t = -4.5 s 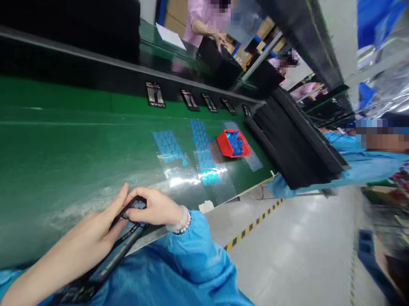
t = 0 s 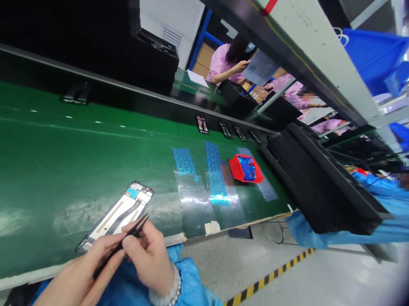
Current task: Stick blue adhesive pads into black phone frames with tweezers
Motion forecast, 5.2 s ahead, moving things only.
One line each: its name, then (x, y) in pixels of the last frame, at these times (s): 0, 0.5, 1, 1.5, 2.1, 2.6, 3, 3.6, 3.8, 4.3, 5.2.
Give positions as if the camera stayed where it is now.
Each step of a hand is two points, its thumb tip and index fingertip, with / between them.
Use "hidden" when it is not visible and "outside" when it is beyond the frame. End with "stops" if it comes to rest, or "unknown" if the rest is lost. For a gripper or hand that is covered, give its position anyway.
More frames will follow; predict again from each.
black phone frame: (117, 218) (124, 220) (123, 224) (121, 229) stops
black tweezers: (123, 241) (159, 205) (140, 202) (135, 204) (138, 202) (161, 214) (154, 210) (147, 212) (145, 215) (148, 214) (144, 220)
right hand: (123, 240)/(123, 231) (156, 207)/(151, 199) (149, 213)/(143, 201) (144, 212)/(138, 203) (144, 214)/(139, 202) (169, 208)/(154, 209) (144, 209)/(144, 202) (135, 211)/(136, 203) (135, 211)/(132, 206) (138, 210)/(135, 205) (134, 212)/(129, 209)

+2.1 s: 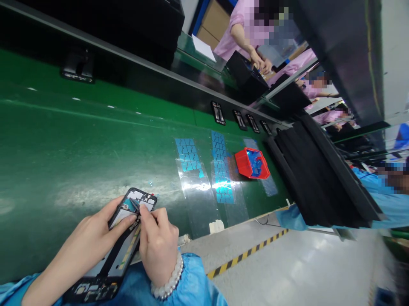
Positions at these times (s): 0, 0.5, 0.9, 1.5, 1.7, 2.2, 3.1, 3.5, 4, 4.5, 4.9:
black tweezers: (135, 207) (165, 226) (156, 218) (148, 223) (146, 226) (149, 226) (144, 232) (149, 228) (143, 227) (139, 234) (139, 232)
left hand: (131, 212)/(128, 201) (130, 211)/(126, 188) (130, 213)/(127, 190) stops
right hand: (144, 222)/(137, 206) (177, 223)/(155, 217) (143, 219)/(144, 208) (133, 223)/(133, 212) (132, 222)/(129, 216) (136, 221)/(133, 214) (132, 224)/(125, 219) (138, 221)/(131, 217) (132, 222)/(128, 215) (130, 224)/(122, 220) (130, 225)/(125, 218)

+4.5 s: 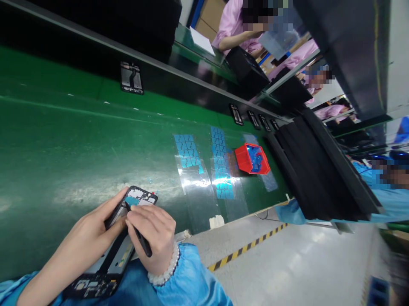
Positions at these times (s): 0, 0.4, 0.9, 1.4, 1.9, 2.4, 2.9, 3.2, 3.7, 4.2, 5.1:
black tweezers: (139, 230) (139, 228) (137, 230) (139, 232) (137, 227) (135, 230) (135, 230) (135, 231) (134, 233) (153, 220) (129, 233)
right hand: (129, 221)/(121, 217) (129, 222)/(124, 215) (126, 221)/(123, 215) (133, 219)/(128, 214) (127, 220)/(125, 214) (125, 222)/(122, 214) (125, 221)/(123, 215) (125, 222)/(121, 214) (129, 220)/(122, 215) (142, 213)/(137, 208) (121, 222)/(118, 215)

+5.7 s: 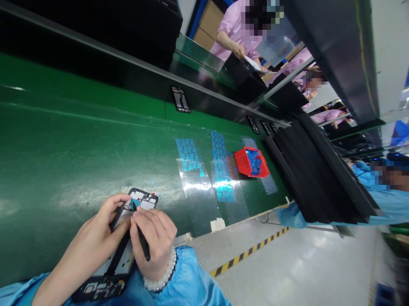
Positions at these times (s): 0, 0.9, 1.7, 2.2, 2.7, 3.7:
black tweezers: (141, 232) (131, 212) (142, 207) (150, 221) (139, 234) (141, 236)
left hand: (129, 214)/(127, 199) (131, 212)/(135, 200) (132, 212)/(127, 190) (128, 211)/(124, 189) (126, 211)/(122, 190) (128, 215)/(131, 203)
right hand: (135, 220)/(129, 217) (138, 205)/(132, 200) (139, 206)/(138, 203) (140, 220)/(136, 213) (131, 229)/(126, 219) (136, 227)/(130, 220)

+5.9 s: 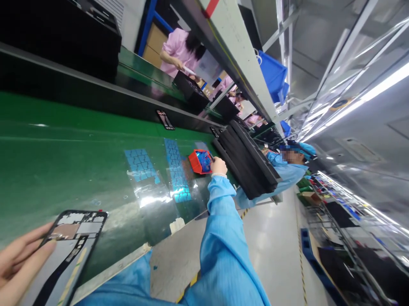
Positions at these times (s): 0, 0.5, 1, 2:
black phone frame: hidden (56, 278) (49, 285) (50, 283)
black tweezers: hidden (140, 223) (68, 269) (86, 269)

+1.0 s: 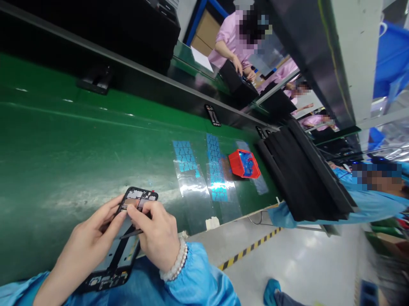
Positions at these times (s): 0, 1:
black tweezers: (133, 233) (145, 238)
right hand: (139, 216)/(128, 207) (152, 224)/(135, 220)

